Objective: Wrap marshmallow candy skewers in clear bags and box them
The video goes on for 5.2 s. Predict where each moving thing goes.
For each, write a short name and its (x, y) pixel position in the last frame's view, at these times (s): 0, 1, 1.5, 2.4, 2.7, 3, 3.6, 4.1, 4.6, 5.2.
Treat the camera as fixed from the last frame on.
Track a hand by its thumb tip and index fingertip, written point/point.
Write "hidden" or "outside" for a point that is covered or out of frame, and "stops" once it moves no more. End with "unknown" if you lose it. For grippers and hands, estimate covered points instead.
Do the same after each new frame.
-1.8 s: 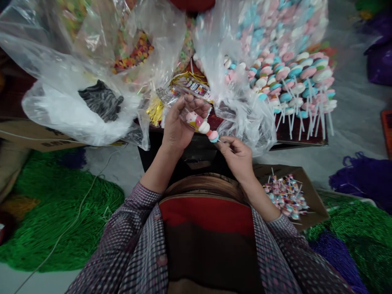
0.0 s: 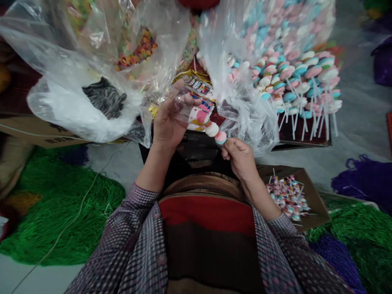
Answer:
pastel marshmallow candy skewer: (212, 129) (201, 131) (211, 128) (205, 127) (203, 127) (203, 128) (202, 127) (210, 128) (215, 128) (208, 130)
clear printed candy bag: (183, 108) (179, 113) (184, 99) (183, 108) (179, 107) (182, 109) (182, 103) (185, 105) (188, 118) (183, 113)
left hand: (169, 88)/(182, 79) (185, 99)/(189, 103) (176, 94)/(180, 96) (182, 96)/(182, 100) (184, 98)/(186, 98) (188, 101)/(194, 105) (195, 107)/(199, 109) (180, 96)/(181, 97) (187, 105)/(183, 107) (186, 106)/(184, 110)
right hand: (225, 140)/(220, 147) (216, 141)/(214, 149) (225, 139)/(222, 148) (219, 142)/(214, 148) (215, 142)/(211, 140) (215, 143)/(211, 142) (211, 142)/(208, 141) (222, 142)/(217, 141) (231, 139)/(229, 141) (222, 140)/(221, 143)

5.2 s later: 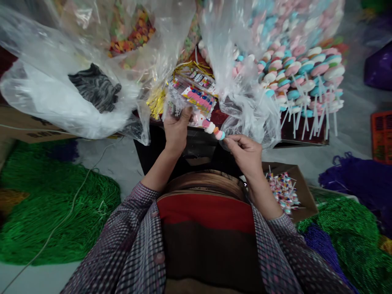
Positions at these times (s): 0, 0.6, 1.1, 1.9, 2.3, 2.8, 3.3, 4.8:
clear printed candy bag: (184, 109) (188, 106) (187, 104) (187, 101) (192, 92) (181, 97) (186, 99) (188, 112)
left hand: (188, 101)/(185, 105) (194, 103)/(195, 103) (197, 102)/(203, 104) (216, 116)/(214, 117) (214, 118)/(214, 116) (194, 94)/(201, 97) (203, 102)/(205, 110) (197, 102)/(192, 104)
right hand: (225, 138)/(223, 141) (226, 136)/(224, 140) (224, 135)/(219, 142) (213, 136)/(214, 138) (212, 138)/(212, 140) (209, 138)/(207, 129) (205, 138)/(204, 124) (211, 139)/(209, 131)

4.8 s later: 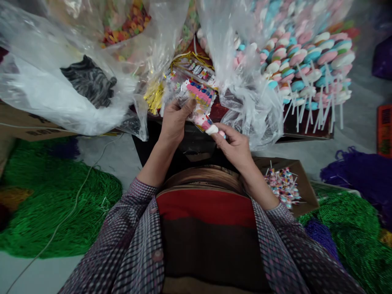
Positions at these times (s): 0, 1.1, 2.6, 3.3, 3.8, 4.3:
pastel marshmallow candy skewer: (211, 129) (211, 129) (214, 114) (254, 71) (241, 74) (280, 76)
clear printed candy bag: (186, 106) (193, 96) (180, 90) (198, 98) (200, 110) (211, 123)
left hand: (196, 95)/(191, 98) (202, 105)/(203, 108) (175, 78)/(172, 80) (187, 83)/(183, 86) (203, 94)/(197, 102) (210, 100)/(197, 112)
right hand: (211, 134)/(209, 126) (209, 129)/(208, 124) (229, 133)/(222, 133) (222, 110)/(217, 114) (229, 119)/(218, 110) (251, 136)/(232, 115)

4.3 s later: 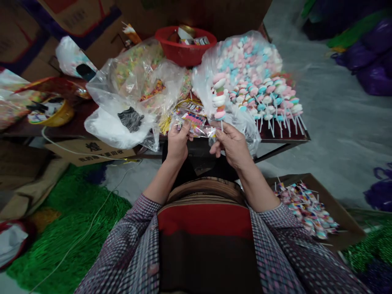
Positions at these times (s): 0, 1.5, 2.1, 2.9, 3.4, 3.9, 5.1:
pastel marshmallow candy skewer: (219, 100) (222, 124) (217, 124) (221, 126) (219, 118) (218, 107) (212, 111)
clear printed candy bag: (194, 127) (195, 115) (196, 114) (196, 115) (196, 93) (196, 66) (188, 87)
left hand: (191, 116)/(186, 123) (189, 104)/(188, 112) (192, 102)/(189, 109) (191, 104)/(187, 112) (199, 89)/(204, 89) (214, 83)/(220, 90) (189, 68)/(200, 70)
right hand: (213, 129)/(207, 123) (241, 135)/(236, 132) (234, 132)/(232, 136) (235, 132)/(233, 136) (233, 129)/(232, 130) (231, 124)/(226, 127) (228, 125)/(222, 138)

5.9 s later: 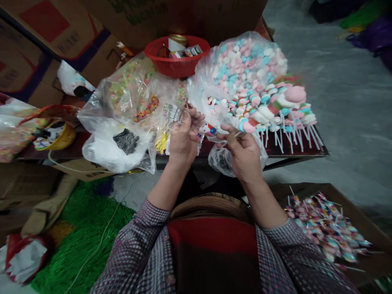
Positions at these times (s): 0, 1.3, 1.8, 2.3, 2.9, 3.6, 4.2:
pastel marshmallow candy skewer: (266, 113) (220, 148) (222, 122) (194, 143) (241, 134) (225, 149) (223, 152)
clear printed candy bag: (191, 123) (189, 135) (195, 135) (201, 139) (194, 134) stops
left hand: (184, 106)/(190, 110) (173, 115)/(185, 116) (176, 121)/(183, 136) (199, 131)/(197, 142) (180, 122)/(184, 133) (181, 121)/(187, 132) (180, 119)/(188, 135)
right hand: (228, 135)/(228, 135) (237, 163)/(236, 165) (234, 145)/(233, 150) (210, 152)/(208, 155) (242, 152)/(241, 157) (241, 163)/(238, 169) (241, 164)/(239, 172)

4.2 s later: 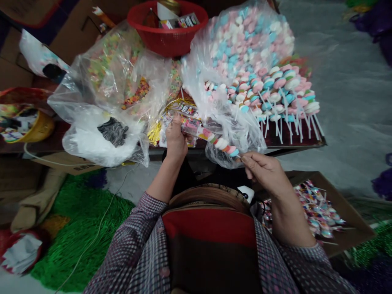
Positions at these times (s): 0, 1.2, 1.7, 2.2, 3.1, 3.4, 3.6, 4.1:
pastel marshmallow candy skewer: (221, 144) (214, 142) (211, 142) (205, 136) (205, 129) (198, 127) (203, 131) (192, 125)
clear printed candy bag: (191, 127) (192, 129) (191, 129) (190, 127) (189, 120) (184, 117) (190, 115) (182, 114)
left hand: (173, 106)/(183, 125) (184, 112)/(183, 131) (182, 111)/(184, 126) (181, 112)/(184, 126) (201, 116)/(206, 114) (197, 114)/(201, 115) (209, 124)/(207, 120) (199, 116)/(205, 121)
right hand: (240, 157)/(237, 164) (233, 152)/(230, 156) (231, 152)/(227, 159) (225, 151)/(226, 154) (218, 144)/(217, 150) (216, 148)/(215, 148) (217, 146)/(214, 148) (209, 147)/(209, 147)

